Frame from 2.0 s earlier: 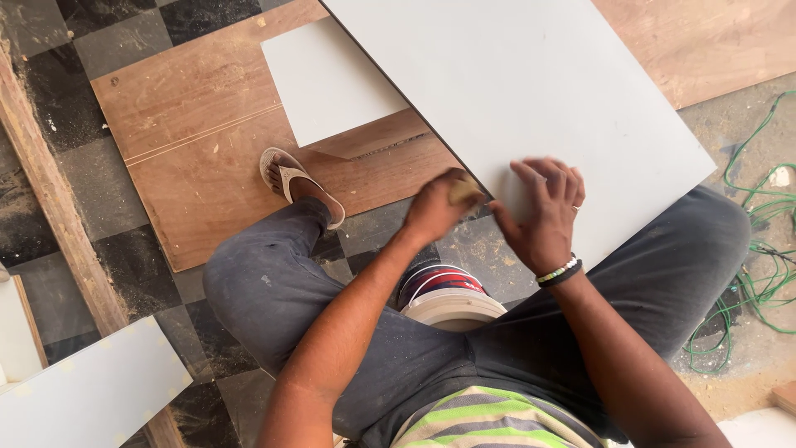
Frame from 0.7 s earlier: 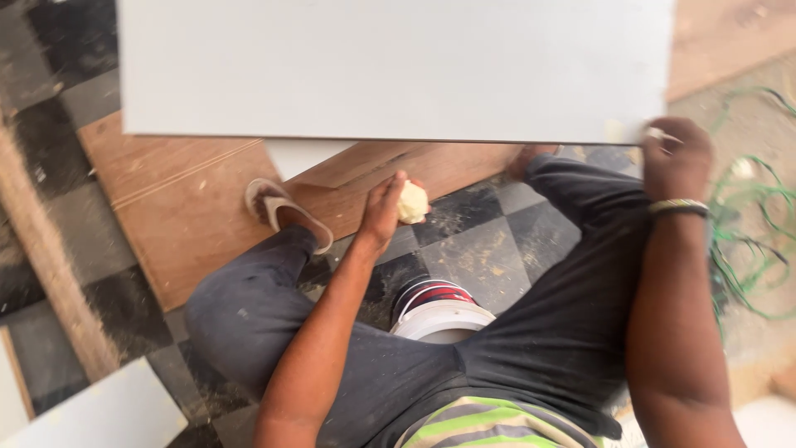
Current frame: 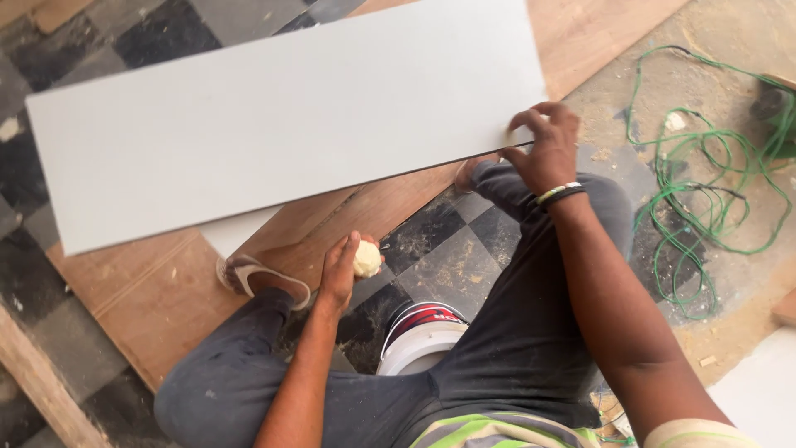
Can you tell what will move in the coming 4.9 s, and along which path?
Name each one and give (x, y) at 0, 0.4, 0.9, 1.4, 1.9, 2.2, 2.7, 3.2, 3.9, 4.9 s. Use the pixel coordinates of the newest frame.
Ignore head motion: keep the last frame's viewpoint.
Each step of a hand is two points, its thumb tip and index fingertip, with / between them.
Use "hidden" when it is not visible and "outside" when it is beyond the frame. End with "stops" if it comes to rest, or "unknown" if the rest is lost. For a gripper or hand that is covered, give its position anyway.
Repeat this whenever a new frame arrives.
long white laminated board: (296, 119) (351, 115) (436, 91) (425, 105) (417, 107) (426, 98) (423, 99) (421, 102) (416, 100) (369, 185)
ball of crumpled masking tape: (366, 259) (433, 210) (414, 160) (424, 156) (425, 155) (427, 156) (426, 156) (428, 158) (429, 157) (417, 231)
left hand: (353, 234)/(371, 244) (436, 187)/(437, 194) (410, 135)/(416, 147) (422, 133)/(425, 145) (425, 131)/(426, 143) (426, 133)/(426, 145) (427, 134)/(426, 146) (429, 135)/(429, 146) (429, 135)/(431, 146) (412, 212)/(418, 216)
right hand: (504, 153)/(513, 129) (495, 162)/(504, 135) (501, 153)/(502, 145) (497, 143)/(504, 140) (528, 165)/(535, 154) (503, 165)/(510, 145) (501, 166)/(510, 150) (517, 159)/(518, 149) (514, 183)/(517, 181) (457, 299)/(456, 283)

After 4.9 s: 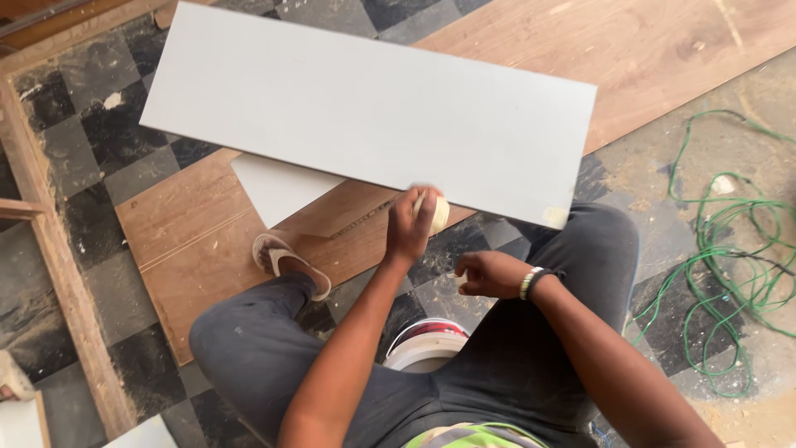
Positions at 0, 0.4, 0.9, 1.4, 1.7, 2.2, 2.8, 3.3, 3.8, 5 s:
long white laminated board: (371, 112) (316, 89) stops
ball of crumpled masking tape: (434, 213) (418, 246) (420, 250) (436, 261) (427, 266) (435, 261) (441, 267) (444, 267) stops
left hand: (431, 192)/(439, 201) (403, 227)/(422, 230) (432, 272)/(425, 231) (453, 301)/(435, 227) (452, 287)/(444, 245) (458, 281)/(447, 254) (465, 289)/(454, 261) (469, 291)/(458, 262) (473, 290)/(462, 261) (473, 286)/(461, 258)
right hand: (462, 290)/(465, 276) (427, 256)/(431, 250) (442, 251)/(440, 237) (459, 238)/(444, 247) (459, 251)/(458, 269) (554, 215)/(574, 173) (569, 195)/(576, 174) (558, 201)/(566, 196) (561, 197)/(571, 198) (570, 198)/(579, 200)

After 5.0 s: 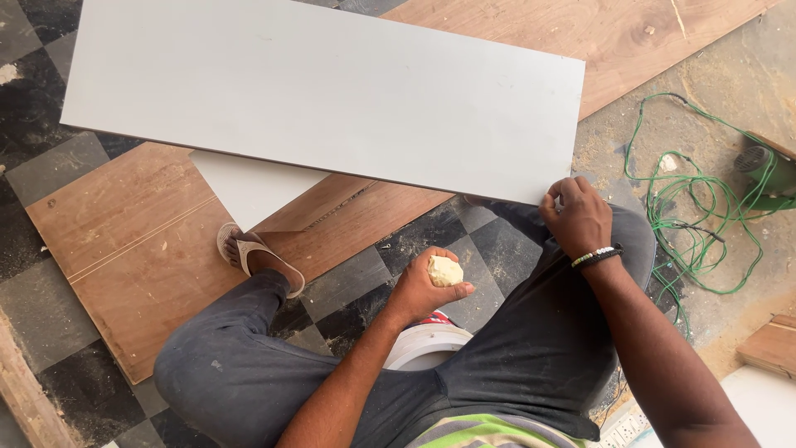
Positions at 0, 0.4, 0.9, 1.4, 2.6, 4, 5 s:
long white laminated board: (326, 95) (326, 95) (326, 95) (326, 95) (326, 95) (369, 86) (360, 87)
ball of crumpled masking tape: (445, 270) (446, 272) (449, 273) (450, 273) (429, 259) (428, 246) (448, 246)
left hand: (474, 290)/(454, 264) (474, 291)/(455, 264) (478, 293)/(458, 266) (479, 292)/(461, 264) (444, 278)/(410, 224) (453, 255)/(438, 233) (475, 255)/(457, 234)
right hand: (548, 197)/(556, 199) (577, 187)/(577, 193) (563, 187)/(560, 185) (570, 189)/(553, 190) (426, 238)/(427, 243) (540, 193)/(555, 161) (563, 174)/(570, 173)

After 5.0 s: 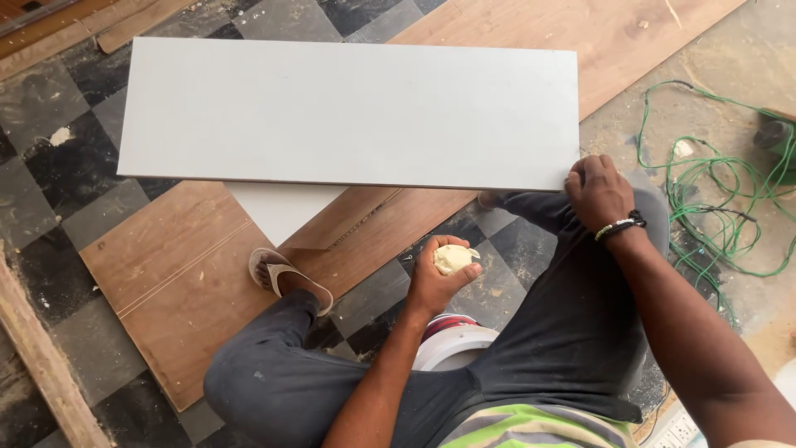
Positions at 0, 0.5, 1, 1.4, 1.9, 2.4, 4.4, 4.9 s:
ball of crumpled masking tape: (453, 259) (451, 256) (453, 257) (468, 266) (452, 266) (500, 258) hidden hidden
left hand: (480, 266)/(462, 246) (479, 264)/(462, 244) (479, 266)/(462, 245) (490, 284)/(463, 231) (478, 286)/(468, 244) (443, 245)/(450, 213) unknown
right hand: (571, 175)/(580, 172) (561, 198)/(564, 198) (520, 246)/(538, 203) (495, 267)/(490, 258) (467, 276)/(457, 261) (497, 219)/(476, 231) unknown

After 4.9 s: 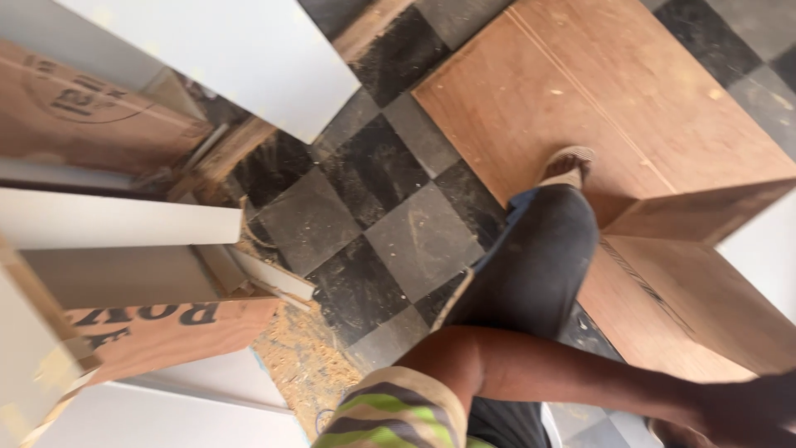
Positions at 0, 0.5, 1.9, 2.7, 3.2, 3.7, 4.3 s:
ball of crumpled masking tape: hidden hidden (786, 422) outside outside outside outside
left hand: outside outside (764, 392)/(733, 399) (734, 379)/(722, 376) (722, 361)/(707, 346) (786, 371)/(778, 320) (795, 379)/(783, 331)

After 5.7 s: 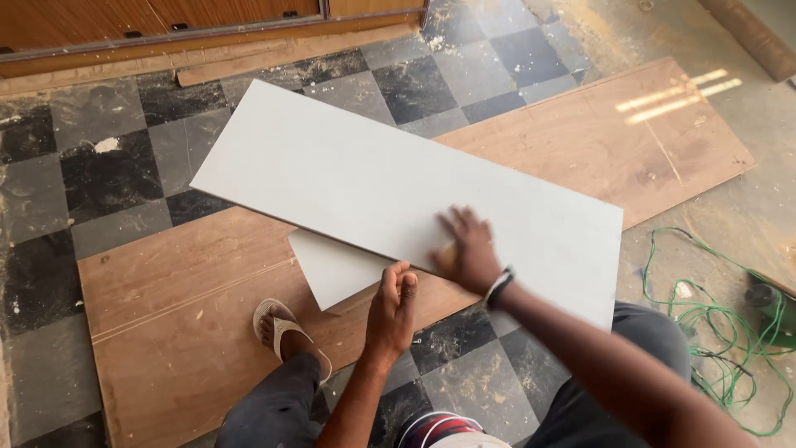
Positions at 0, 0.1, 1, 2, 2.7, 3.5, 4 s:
ball of crumpled masking tape: (446, 255) (445, 254) (428, 241) hidden (458, 314) hidden hidden
left hand: (409, 279)/(404, 267) (404, 281)/(401, 267) (404, 277)/(404, 272) (421, 273)/(419, 263) (446, 283)/(447, 281) (348, 272)/(394, 255) (346, 284)/(373, 273)
right hand: (431, 247)/(442, 210) (399, 263)/(412, 219) (403, 193)/(422, 172) (414, 237)/(415, 210) (478, 236)/(452, 227) (409, 253)/(406, 245) (382, 204)/(395, 173)

